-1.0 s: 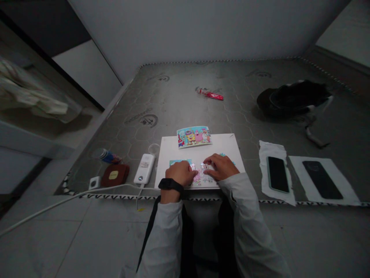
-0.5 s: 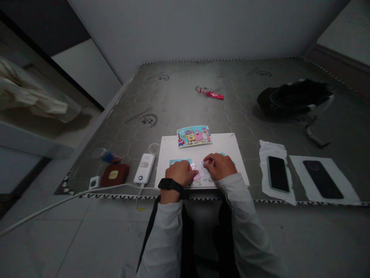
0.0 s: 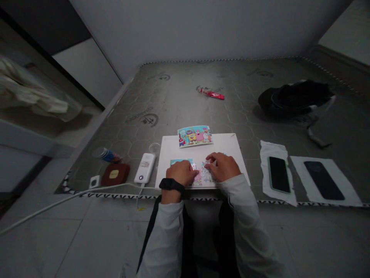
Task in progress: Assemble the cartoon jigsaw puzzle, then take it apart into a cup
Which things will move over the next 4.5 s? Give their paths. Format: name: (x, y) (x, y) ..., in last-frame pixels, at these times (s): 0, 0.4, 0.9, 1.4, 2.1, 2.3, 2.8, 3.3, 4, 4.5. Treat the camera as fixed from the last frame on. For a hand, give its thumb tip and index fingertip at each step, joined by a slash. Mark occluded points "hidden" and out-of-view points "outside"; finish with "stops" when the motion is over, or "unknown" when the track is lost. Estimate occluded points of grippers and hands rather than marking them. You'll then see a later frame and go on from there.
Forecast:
right hand: (207, 165)/(206, 160) (206, 172)/(204, 164) (206, 175)/(203, 166) (206, 171)/(203, 165) (206, 162)/(207, 162) (207, 167)/(205, 162) (207, 174)/(204, 171) (206, 173)/(203, 170) (202, 171)/(201, 167) (208, 164)/(210, 160)

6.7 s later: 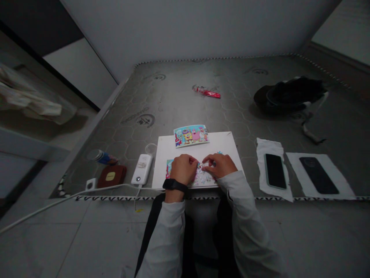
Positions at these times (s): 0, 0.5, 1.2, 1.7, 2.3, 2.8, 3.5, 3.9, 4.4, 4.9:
pink and white puzzle piece: hidden hidden hidden (209, 174) (202, 174) (200, 174) (199, 173) (199, 173) (199, 173) hidden
left hand: (196, 161)/(196, 163) (196, 163)/(196, 163) (191, 168)/(188, 168) (191, 174)/(188, 174) (194, 174)/(191, 173) (194, 174)/(191, 173) (195, 173)/(191, 173) (194, 174)/(191, 174) (195, 173)/(191, 173) (198, 172)/(195, 171)
right hand: (203, 169)/(203, 164) (203, 169)/(202, 164) (205, 167)/(205, 162) (208, 179)/(208, 174) (204, 182)/(202, 176) (202, 181)/(200, 174) (200, 175)/(201, 170) (213, 171)/(214, 167) (210, 181)/(210, 175) (208, 179)/(207, 174)

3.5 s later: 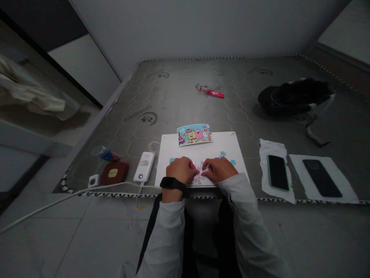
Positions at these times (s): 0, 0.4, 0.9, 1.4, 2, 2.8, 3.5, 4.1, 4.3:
left hand: (197, 172)/(194, 172) (197, 173)/(193, 173) (197, 172)/(193, 172) (200, 171)/(197, 171) (201, 171)/(197, 171) (201, 171)/(197, 171) (201, 171)/(198, 170) (207, 181)/(207, 177) (208, 184)/(207, 179)
right hand: (203, 174)/(203, 169) (215, 171)/(217, 167) (213, 181)/(212, 175) (211, 179)/(210, 174) (207, 175)/(208, 170) (208, 178)/(208, 173) (222, 182)/(219, 175) (218, 180)/(218, 175) (220, 170)/(222, 169)

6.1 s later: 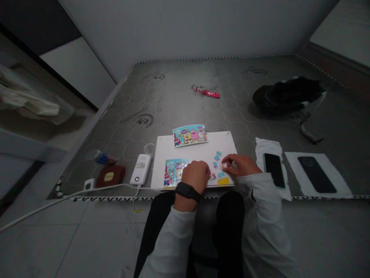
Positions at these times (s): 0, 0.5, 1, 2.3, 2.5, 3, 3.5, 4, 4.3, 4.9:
pale patterned puzzle piece: hidden hidden (209, 179) (209, 179) (209, 179) (209, 179) (209, 179) (207, 179) (201, 178) (200, 178)
left hand: (207, 175)/(208, 175) (205, 176)/(207, 178) (194, 168)/(190, 168) (197, 170)/(193, 170) (197, 170)/(193, 170) (196, 169)/(192, 170) (193, 173)/(188, 172) (195, 169)/(189, 170) stops
right hand: (225, 169)/(222, 165) (224, 169)/(224, 167) (210, 170)/(209, 168) (205, 174)/(209, 170) (206, 174)/(209, 170) (214, 168)/(217, 166) (213, 180)/(211, 173) (210, 183)/(208, 177) (202, 181)/(202, 177) (200, 179)/(202, 176)

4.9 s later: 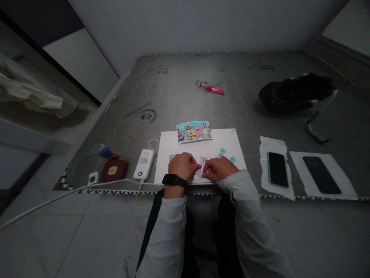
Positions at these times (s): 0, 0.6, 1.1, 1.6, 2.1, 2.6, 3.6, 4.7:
pink-patterned edge puzzle piece: (217, 173) (217, 173) (217, 173) (218, 173) (211, 175) stops
left hand: (199, 167)/(195, 167) (199, 167)/(195, 167) (200, 167)/(196, 167) (204, 174)/(200, 171) (204, 174)/(199, 171) (203, 174)/(199, 171) (204, 174)/(199, 171) (182, 163)/(174, 165)
right hand: (203, 176)/(205, 173) (204, 175)/(205, 173) (215, 167)/(217, 166) (221, 176)/(219, 170) (214, 178)/(212, 173) (212, 177)/(211, 173) (210, 173)/(210, 170) (225, 164)/(226, 160)

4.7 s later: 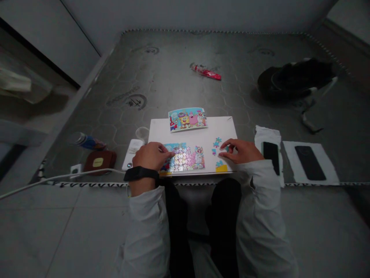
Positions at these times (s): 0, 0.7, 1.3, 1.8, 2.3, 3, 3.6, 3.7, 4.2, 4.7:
light blue puzzle piece: (216, 144) hidden hidden (217, 144) (213, 147) (200, 144) stops
left hand: (175, 153)/(167, 156) (179, 146)/(174, 148) (185, 147)/(181, 149) (185, 147)/(181, 149) (185, 147)/(181, 149) (202, 154)/(195, 154) stops
right hand: (220, 154)/(222, 149) (211, 148)/(213, 146) (216, 146)/(214, 144) (219, 145)/(220, 142) (215, 148)/(215, 145) (202, 143)/(199, 142) (203, 143)/(199, 142) (202, 144)/(199, 143) (202, 146)/(199, 143) (214, 139)/(211, 137)

